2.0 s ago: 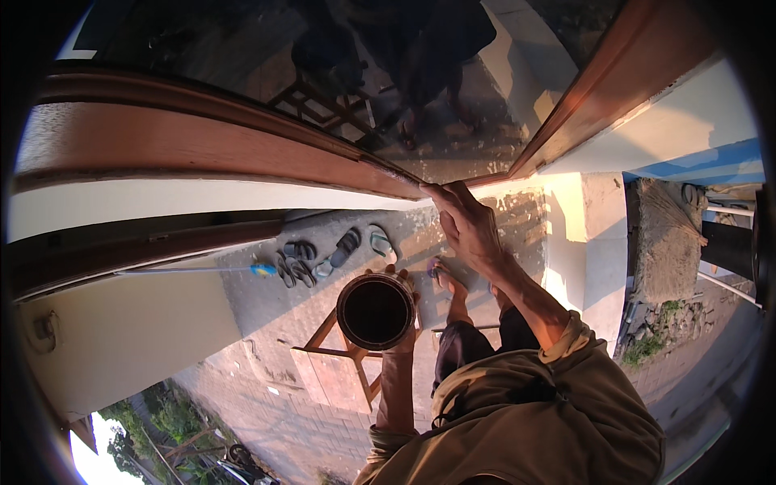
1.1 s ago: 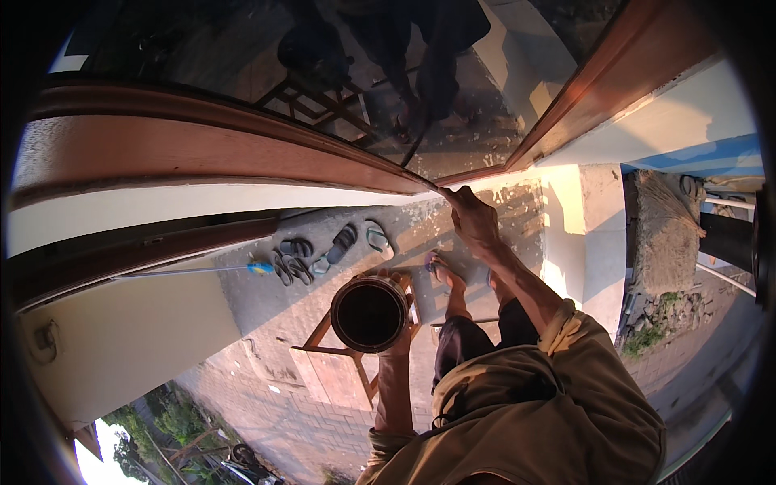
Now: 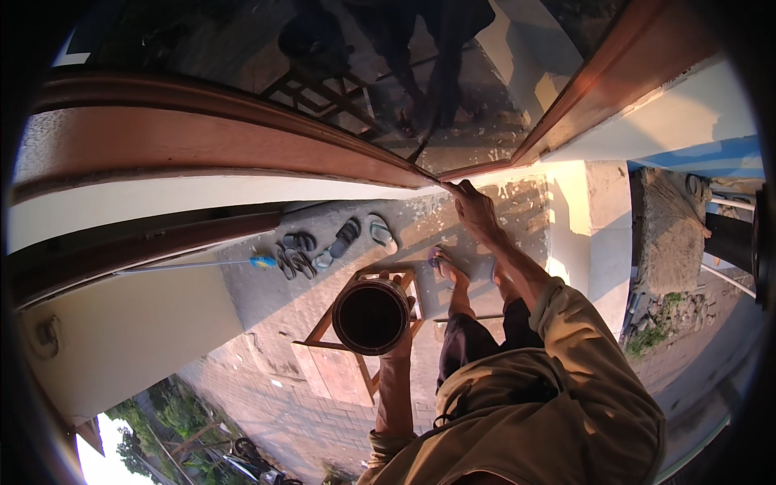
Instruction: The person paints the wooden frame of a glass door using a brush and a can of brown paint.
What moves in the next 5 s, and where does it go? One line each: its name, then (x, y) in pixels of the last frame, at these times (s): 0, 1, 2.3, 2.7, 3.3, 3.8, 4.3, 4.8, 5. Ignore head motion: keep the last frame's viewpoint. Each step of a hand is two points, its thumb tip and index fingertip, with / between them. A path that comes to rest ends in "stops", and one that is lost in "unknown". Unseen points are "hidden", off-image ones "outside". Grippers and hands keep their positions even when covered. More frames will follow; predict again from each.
yellow-green can of brown paint: (371, 316) (382, 291) (428, 260) (404, 248) (326, 269) (330, 284) (339, 282) (338, 278) (339, 269)
paintbrush with orange-tipped handle: (435, 181) (471, 200) (494, 253) (476, 302) (58, 260) hidden hidden hidden hidden
left hand: (368, 313)/(362, 280) (410, 288)/(372, 264) (362, 278)/(393, 242) (348, 275)/(379, 232) (290, 300)/(321, 241) (296, 308)/(321, 261) (302, 304)/(329, 256) (306, 301)/(328, 258) (310, 296)/(331, 254)
right hand: (459, 201)/(443, 179) (502, 223)/(501, 200) (555, 222)/(543, 232) (531, 319)/(521, 285) unknown

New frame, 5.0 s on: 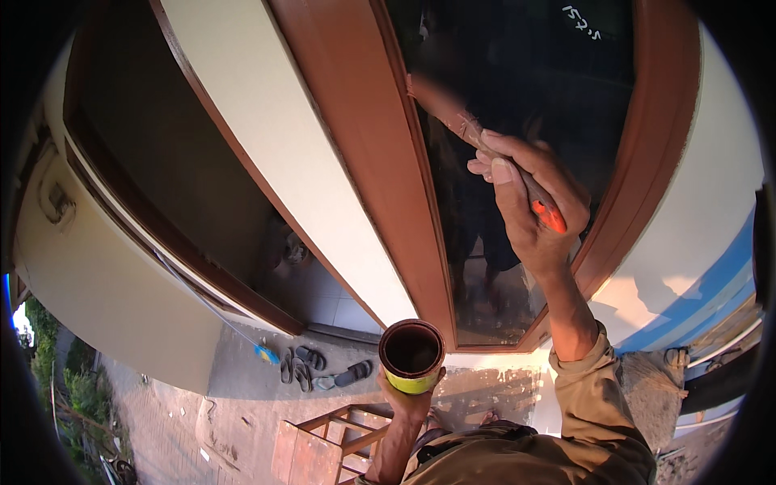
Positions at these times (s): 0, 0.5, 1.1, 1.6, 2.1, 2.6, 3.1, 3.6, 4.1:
yellow-green can of brown paint: (412, 354) (410, 354) (411, 350) (410, 345) hidden hidden hidden hidden (419, 335)
paintbrush with orange-tipped handle: (480, 142) (461, 3) outside hidden hidden hidden hidden outside hidden
right hand: (488, 166)/(485, 136) (467, 15)/outside outside unknown

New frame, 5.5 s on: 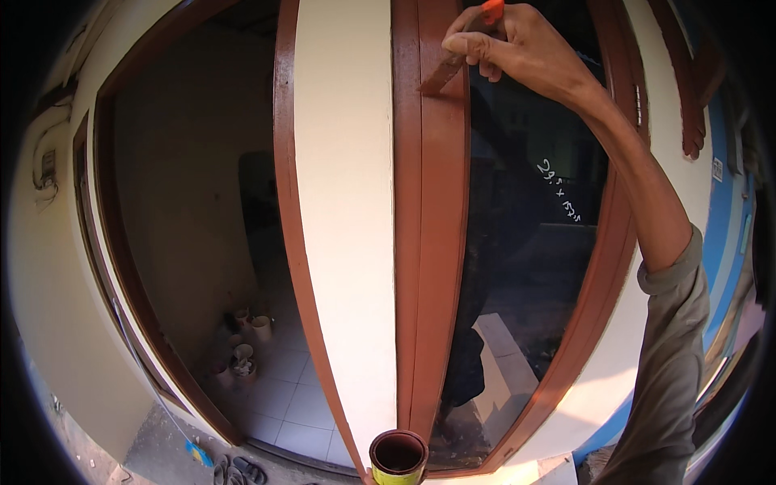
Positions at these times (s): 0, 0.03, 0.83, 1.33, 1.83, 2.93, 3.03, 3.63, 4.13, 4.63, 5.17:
yellow-green can of brown paint: (398, 457) (399, 457) (393, 452) (391, 442) (387, 438) (382, 435) (382, 436) (383, 436) (380, 434) (377, 439) (380, 447)
paintbrush with orange-tipped handle: (460, 53) (454, 37) (431, 72) (425, 8) outside outside outside outside (416, 2) (425, 31) (435, 73)
left hand: (368, 467)/(388, 454) (369, 467)/(387, 454) (362, 464)/(380, 453) (362, 461)/(382, 450) (360, 459)/(382, 448) (356, 457)/(379, 446) (355, 457)/(379, 446) (352, 457)/(376, 446) (355, 454)/(380, 443) (349, 456)/(372, 445) (349, 458)/(371, 447)
right hand: (446, 41)/(457, 45) (439, 26)/(451, 33) (414, 83)/(427, 67) outside outside outside outside outside outside outside (425, 88)/(421, 66)

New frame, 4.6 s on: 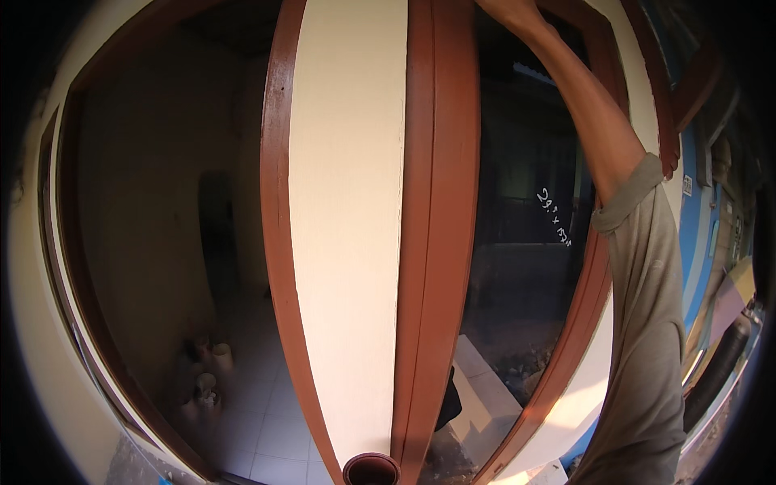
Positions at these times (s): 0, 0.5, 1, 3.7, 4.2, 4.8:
yellow-green can of brown paint: (371, 472) (375, 479) outside hidden hidden outside
paintbrush with orange-tipped handle: (452, 49) (464, 95) (473, 172) (471, 28) (496, 132) (498, 159)
right hand: outside (451, 109)/(449, 86) (458, 177)/(462, 160) (481, 5)/(481, 19) (483, 141)/(487, 126) (483, 175)/(493, 156)

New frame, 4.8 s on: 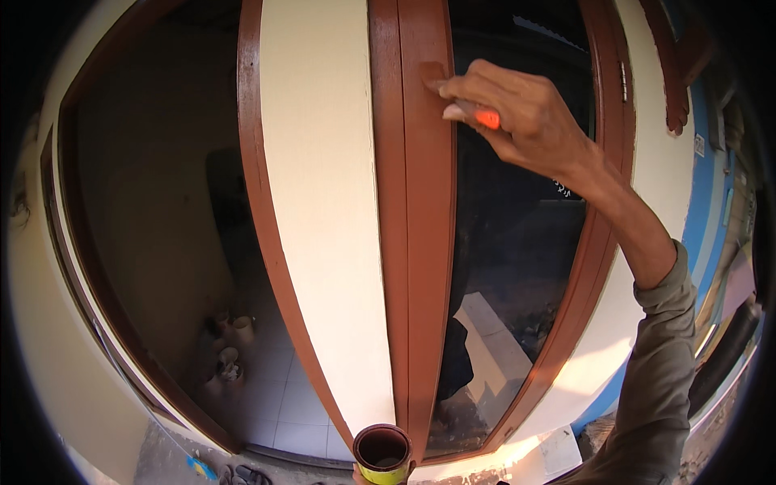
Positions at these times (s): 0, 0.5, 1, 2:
yellow-green can of brown paint: (382, 453) (371, 456) (369, 444) (379, 471)
paintbrush with orange-tipped handle: (462, 102) (487, 14) outside (520, 156)
right hand: (447, 120)/(456, 100) outside outside (519, 154)/(507, 146)

